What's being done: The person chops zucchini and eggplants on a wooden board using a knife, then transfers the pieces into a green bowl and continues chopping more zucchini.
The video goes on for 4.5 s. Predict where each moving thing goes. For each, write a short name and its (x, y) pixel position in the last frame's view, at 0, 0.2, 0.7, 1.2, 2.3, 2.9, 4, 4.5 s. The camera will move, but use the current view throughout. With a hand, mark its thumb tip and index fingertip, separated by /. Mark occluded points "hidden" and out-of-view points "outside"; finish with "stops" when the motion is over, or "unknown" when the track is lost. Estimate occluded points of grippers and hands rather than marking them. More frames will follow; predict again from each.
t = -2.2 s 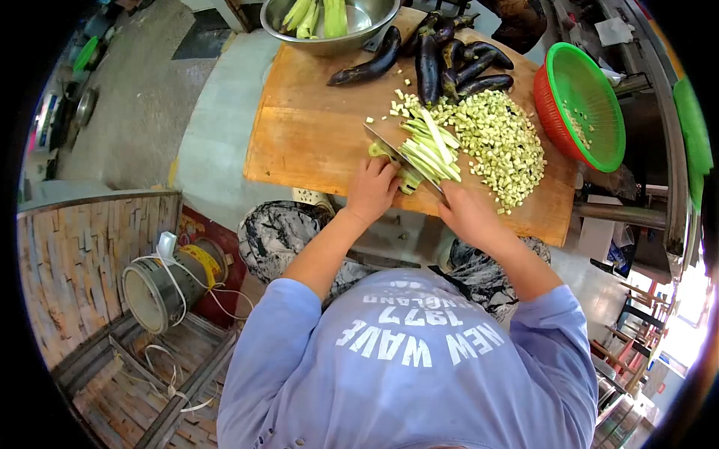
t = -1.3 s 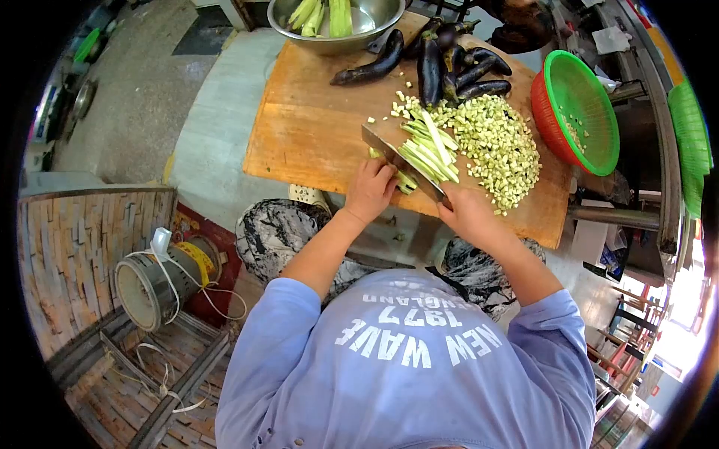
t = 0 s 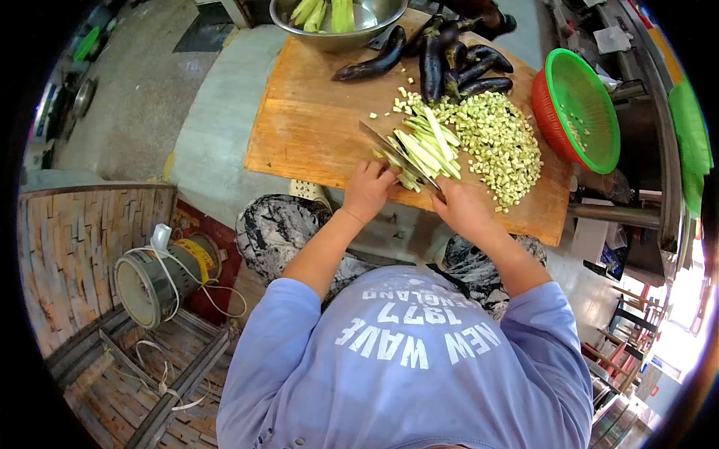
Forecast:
cleaver with wooden handle: (401, 158) (402, 157) (395, 159) (422, 156) (412, 218) (434, 192) (423, 196) (484, 205)
bunch of pale green vegetable strips: (430, 146) (430, 146) (430, 146) (430, 146) (430, 146) (430, 146) (430, 146) (433, 161)
pale green vegetable slices: (399, 173) (396, 171) (399, 178) (411, 159) hidden hidden hidden hidden
left hand: (391, 181)/(395, 170) (391, 182)/(397, 171) (390, 180)/(393, 172) (412, 178)/(415, 168) (433, 128)/(441, 126) (372, 178)/(378, 166) (383, 182)/(384, 172) (414, 179)/(463, 142)
right hand: (436, 195)/(442, 193) (432, 196)/(438, 192) (430, 200)/(437, 197) (448, 199)/(458, 196) (441, 251)/(445, 244) (456, 240)/(463, 232) (443, 235)/(451, 229) (478, 247)/(479, 249)

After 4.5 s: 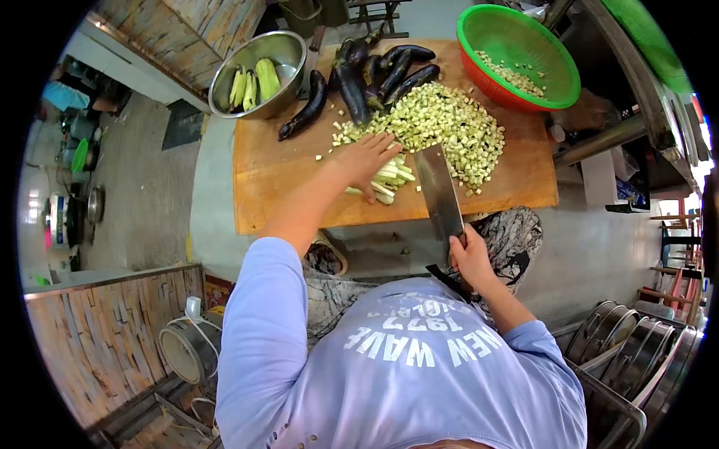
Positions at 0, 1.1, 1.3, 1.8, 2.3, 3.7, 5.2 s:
cleaver with wooden handle: (440, 196) (403, 149) (401, 160) (392, 151) (380, 148) (374, 148) (362, 148)
bunch of pale green vegetable strips: (383, 175) (366, 157) (368, 158) (366, 158) (367, 160) (367, 159) (362, 164)
left hand: (369, 198)/(399, 146) (392, 180)/(355, 134) (392, 179)/(355, 139) (390, 175)/(355, 136) (389, 174)/(353, 138) (380, 179)/(347, 141) (378, 188)/(333, 148)
right hand: (449, 239)/(452, 240) (429, 197)/(435, 190) (428, 204)/(434, 197) (416, 186)/(423, 182) (408, 184)/(413, 178) (398, 186)/(403, 180) (393, 191)/(398, 184)

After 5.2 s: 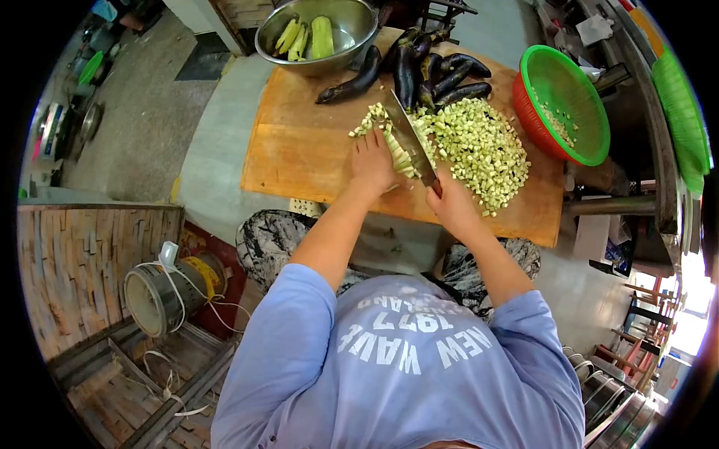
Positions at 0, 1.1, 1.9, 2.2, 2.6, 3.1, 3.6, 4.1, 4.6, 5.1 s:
cleaver with wooden handle: (410, 140) (411, 130) (402, 139) (402, 147) (399, 141) (392, 150) (390, 153) (393, 159) (393, 148) (382, 151)
bunch of pale green vegetable strips: (397, 154) (395, 145) (391, 163) (391, 163) (389, 166) (385, 167) (385, 169) (383, 171) stops
left hand: (407, 183)/(374, 129) (406, 168)/(373, 121) (389, 153)/(381, 135) (383, 149)/(377, 133) (383, 149)/(376, 134) (377, 152)/(371, 139) (374, 153)/(370, 141) (370, 153)/(366, 143) (369, 163)/(364, 149) (372, 169)/(365, 153)
right hand: (428, 191)/(434, 186) (432, 175)/(441, 174) (423, 182)/(427, 173) (430, 190)/(437, 188) (417, 185)/(424, 180) (413, 192)/(419, 189) (413, 196)/(421, 193) (419, 201)/(424, 197) (413, 200)/(419, 195) (402, 196)/(409, 192)

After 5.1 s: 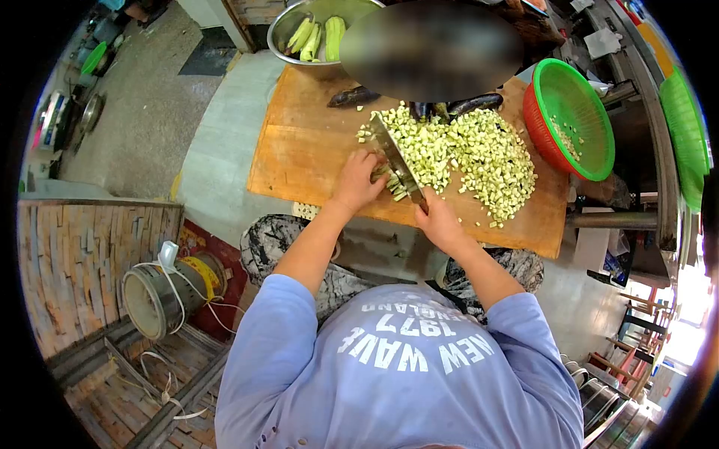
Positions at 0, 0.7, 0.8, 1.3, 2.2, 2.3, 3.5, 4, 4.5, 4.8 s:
cleaver with wooden handle: (397, 159) (393, 163) (386, 168) (380, 171) (383, 165) (384, 163) (541, 206) (533, 235) (534, 218) (535, 209)
left hand: (384, 177)/(379, 160) (379, 184)/(373, 167) (377, 184)/(374, 169) (374, 185)/(371, 176) (375, 183)/(373, 177) (374, 181)/(374, 176) (445, 206)/(449, 167) (444, 181)/(420, 144) (424, 174)/(403, 143) (407, 173)/(387, 146)
right hand: (415, 206)/(422, 202) (416, 211)/(421, 207) (413, 215)/(416, 207) (408, 214)/(413, 207) (404, 208)/(409, 204) (406, 206)/(411, 202) (528, 262)/(540, 236) (515, 258)/(516, 255) (521, 237)/(513, 243) (560, 204)/(545, 207)

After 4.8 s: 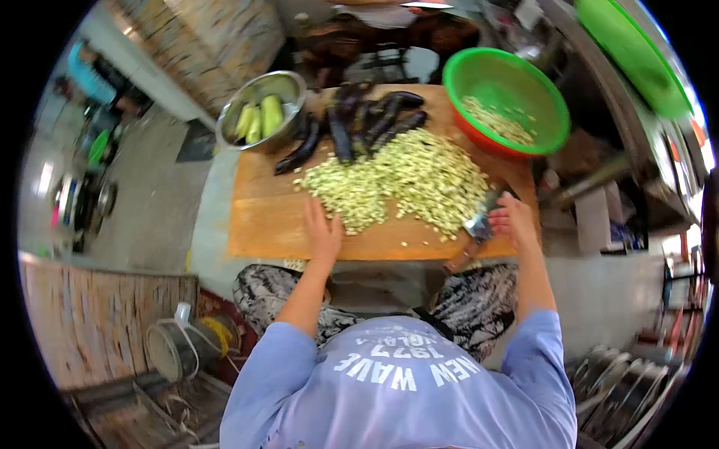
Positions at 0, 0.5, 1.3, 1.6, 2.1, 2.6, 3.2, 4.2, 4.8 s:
stainless steel bowl: (262, 111) (262, 111) (262, 111) (262, 111) (262, 111) (262, 111) (262, 111) (268, 297) (386, 288)
thick pale green peeled vegetable: (272, 116) (272, 116) (272, 116) (274, 118) (273, 126) (299, 181) (301, 164) (304, 170) (304, 170)
long curved peeled eggplant: hidden (249, 120) (258, 122) (216, 164) (269, 214) stops
short peeled eggplant with purple streaks: hidden (237, 116) (250, 111) (225, 140) (270, 187) stops
small metal peeler: hidden hidden (248, 139) (248, 139) (248, 139) (271, 149) hidden hidden hidden
left hand: (337, 214)/(316, 196) (245, 120)/(227, 113) (260, 117)/(239, 115) (220, 168)/(214, 136) (222, 172)/(222, 160) (260, 146)/(265, 144) (287, 158)/(279, 125) (197, 291)/(200, 286) (270, 217)/(257, 201)
right hand: (505, 192)/(496, 202) (467, 206)/(461, 206) (272, 104)/(274, 103) (273, 130)/(283, 109) (286, 136)/(273, 112) (322, 170)/(294, 164) (307, 140)/(306, 135) (327, 302)/(329, 282) (416, 292)/(423, 277)

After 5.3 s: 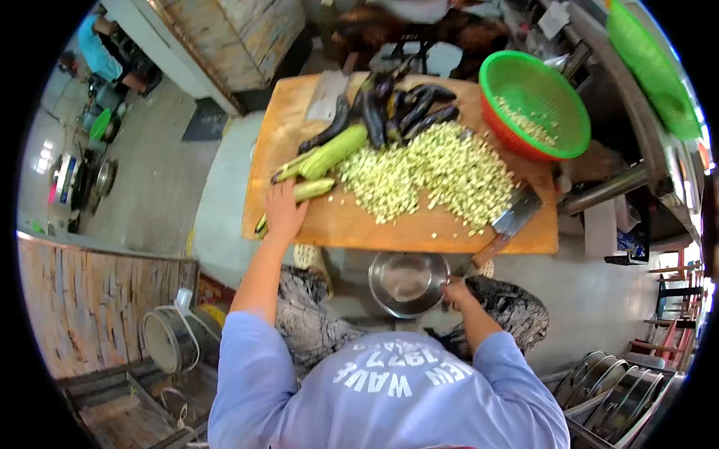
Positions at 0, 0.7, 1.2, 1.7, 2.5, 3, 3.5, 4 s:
green plastic colander: (535, 104) (535, 104) (535, 104) (535, 104) (535, 104) (537, 99) (538, 72) (451, 351)
left hand: (305, 203)/(292, 179) (297, 201)/(289, 184) (299, 202)/(290, 183) (350, 224)/(336, 203) (356, 239)/(353, 221) (356, 237)/(350, 222) (357, 229)/(349, 217) (386, 290)/(396, 291)
right hand: (440, 288)/(444, 278) (541, 300)/(545, 293) (495, 243)/(508, 239) (499, 240)/(497, 240) (558, 156)/(557, 165) (568, 130)/(568, 134) (597, 142)/(598, 144) (535, 342)/(528, 327)

